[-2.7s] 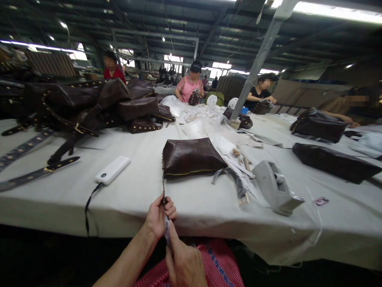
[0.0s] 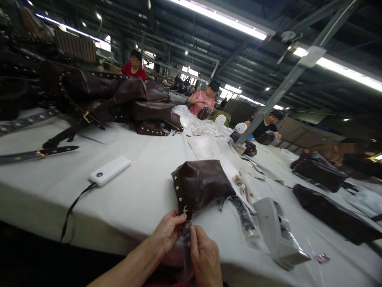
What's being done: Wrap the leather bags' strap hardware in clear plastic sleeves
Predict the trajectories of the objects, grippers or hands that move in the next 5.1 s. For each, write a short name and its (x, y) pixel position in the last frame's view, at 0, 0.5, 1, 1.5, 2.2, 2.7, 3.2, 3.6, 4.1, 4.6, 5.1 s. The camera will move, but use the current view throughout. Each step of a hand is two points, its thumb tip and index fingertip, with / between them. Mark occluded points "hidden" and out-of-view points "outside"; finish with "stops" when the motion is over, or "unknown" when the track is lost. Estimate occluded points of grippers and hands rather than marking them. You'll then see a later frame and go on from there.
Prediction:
dark brown leather bag with studded strap: (202, 183) (200, 184) (201, 185) (199, 185) (199, 184) (200, 185) (195, 186) (195, 185) (198, 186) (197, 187) (194, 173)
long clear plastic sleeve: (187, 251) (194, 248) (195, 248) (191, 239) (185, 252) (175, 256) (172, 255) (172, 250) (180, 255) (181, 251) (172, 241)
left hand: (189, 217)/(184, 215) (188, 217)/(185, 212) (192, 221)/(188, 216) (193, 223)/(190, 218) (192, 257)/(194, 259) (179, 239)/(181, 255) (178, 226)/(178, 233) (173, 216)/(179, 222) (179, 219)/(185, 228) (190, 235)/(196, 239) (169, 204)/(174, 211)
right hand: (191, 228)/(186, 238) (195, 223)/(193, 228) (199, 228)/(199, 238) (199, 220)/(195, 227) (185, 209)/(188, 221) (182, 203)/(186, 224) (176, 207)/(185, 224) (178, 211)/(178, 230) (182, 247)/(183, 258) (182, 225)/(184, 243) (177, 270)/(171, 274)

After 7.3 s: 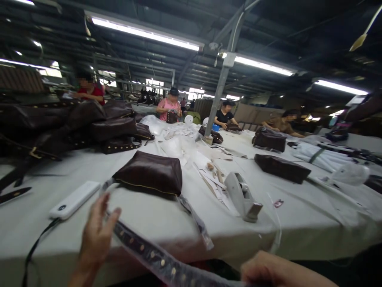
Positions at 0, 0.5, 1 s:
long clear plastic sleeve: (158, 261) (87, 273) (84, 274)
left hand: (120, 208)/(113, 195) (173, 247)/(171, 261) (172, 244)/(174, 253)
right hand: outside (191, 249)/(185, 217) (183, 237)/(185, 212)

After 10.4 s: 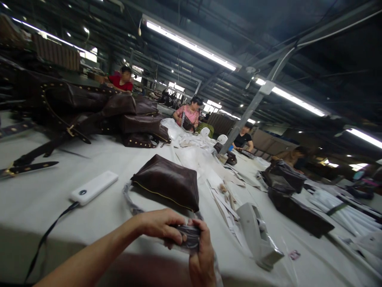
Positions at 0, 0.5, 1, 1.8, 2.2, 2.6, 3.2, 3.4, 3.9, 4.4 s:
dark brown leather bag with studded strap: (168, 182) (167, 185) (170, 185) (172, 189) (173, 191) (175, 190) (175, 189) (174, 192) stops
long clear plastic sleeve: (187, 237) (197, 235) (191, 232) (196, 232) (192, 226) (192, 231) (190, 236) (186, 233) (181, 230) (181, 227)
left hand: (183, 247)/(185, 240) (196, 243)/(194, 241) (193, 238)/(192, 238) (193, 235)/(195, 235) (193, 231)/(193, 233) (188, 238)/(195, 235) (187, 240)/(190, 240) (184, 238)/(185, 239) (176, 239)/(179, 240) (178, 232)/(179, 235)
right hand: (194, 240)/(194, 221) (201, 237)/(196, 225) (196, 236)/(192, 222) (198, 229)/(201, 221) (193, 227)/(194, 215) (190, 229)/(193, 221) (186, 235)/(188, 224) (194, 240)/(194, 215) (220, 203)/(220, 208) (223, 200)/(225, 211)

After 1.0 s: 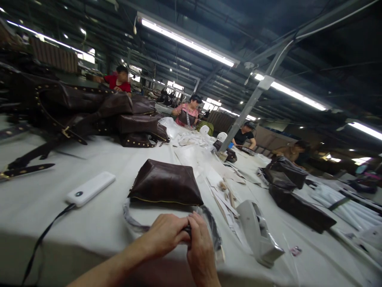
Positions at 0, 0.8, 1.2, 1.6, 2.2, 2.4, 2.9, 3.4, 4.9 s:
dark brown leather bag with studded strap: (166, 184) (168, 189) (169, 190) (170, 190) (171, 188) (170, 191) (170, 190) (169, 191) (174, 201)
long clear plastic sleeve: (187, 231) (192, 231) (188, 225) (187, 230) (186, 236) (181, 233) (177, 230) (177, 226) (189, 233)
left hand: (189, 238)/(188, 237) (188, 234)/(191, 234) (188, 230)/(189, 232) (183, 237)/(190, 235) (183, 240)/(186, 240) (179, 238)/(181, 238) (172, 238)/(175, 240) (173, 232)/(174, 235) (184, 237)/(184, 244)
right hand: (192, 235)/(188, 221) (194, 227)/(197, 219) (189, 226)/(190, 214) (186, 228)/(189, 220) (182, 234)/(184, 224) (191, 239)/(190, 213) (217, 201)/(217, 206) (220, 198)/(223, 208) (203, 220)/(200, 229)

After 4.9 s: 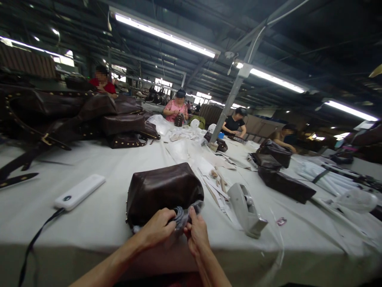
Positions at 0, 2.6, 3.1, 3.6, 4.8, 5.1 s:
dark brown leather bag with studded strap: (164, 192) hidden (168, 178) (175, 181) (175, 182) (169, 189)
long clear plastic sleeve: (180, 218) hidden (180, 202) (172, 203) (182, 210) (184, 223)
brown paper strip: hidden (217, 189) (190, 243) (183, 228) (187, 230) (183, 213)
right hand: (191, 205)/(191, 214) (221, 197)/(220, 201) (197, 257)/(191, 263) (189, 243)/(183, 245) (187, 216)/(182, 222) (183, 223)/(179, 226)

